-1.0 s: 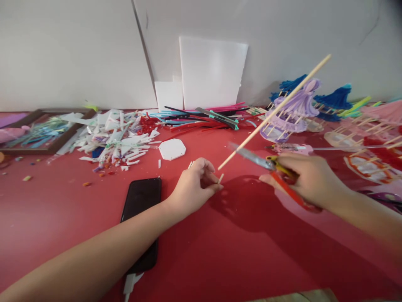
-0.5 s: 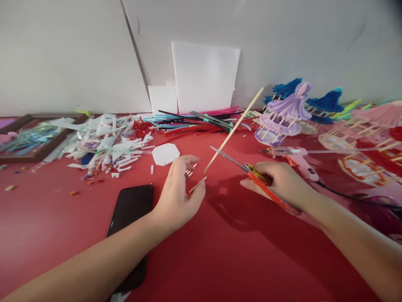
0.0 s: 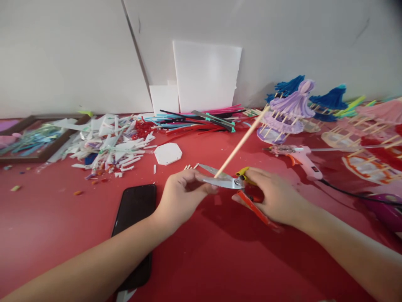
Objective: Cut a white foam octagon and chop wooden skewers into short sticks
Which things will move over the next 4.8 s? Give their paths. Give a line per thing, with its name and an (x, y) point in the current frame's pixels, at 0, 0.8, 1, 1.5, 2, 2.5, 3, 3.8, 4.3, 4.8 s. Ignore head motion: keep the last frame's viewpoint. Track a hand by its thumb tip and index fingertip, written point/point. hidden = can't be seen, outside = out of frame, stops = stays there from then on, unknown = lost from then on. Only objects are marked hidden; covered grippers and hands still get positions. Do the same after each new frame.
scissors with red and yellow handles: (238, 183) (238, 188) (237, 187) (237, 186) (238, 189) (240, 192) (240, 191) (241, 194) stops
long wooden skewer: (241, 143) (249, 146) (251, 145) (261, 141) (274, 146) (289, 156) (274, 153) (287, 157) (278, 158) (286, 162)
left hand: (215, 184)/(210, 187) (216, 191)/(210, 195) (216, 189)/(210, 192) (216, 188)/(209, 191) (215, 194)/(214, 193) (214, 197)/(218, 198) (218, 194)/(220, 199) (227, 197)/(219, 202) (230, 202)/(222, 206) (229, 197)/(224, 204)
right hand: (234, 195)/(242, 188) (251, 199)/(242, 191) (246, 198)/(239, 188) (241, 196)/(242, 190) (240, 199)/(246, 193) (243, 201)/(244, 194) (244, 203)/(248, 197) (244, 202)/(246, 191) (247, 203)/(248, 194) (244, 202)/(244, 192)

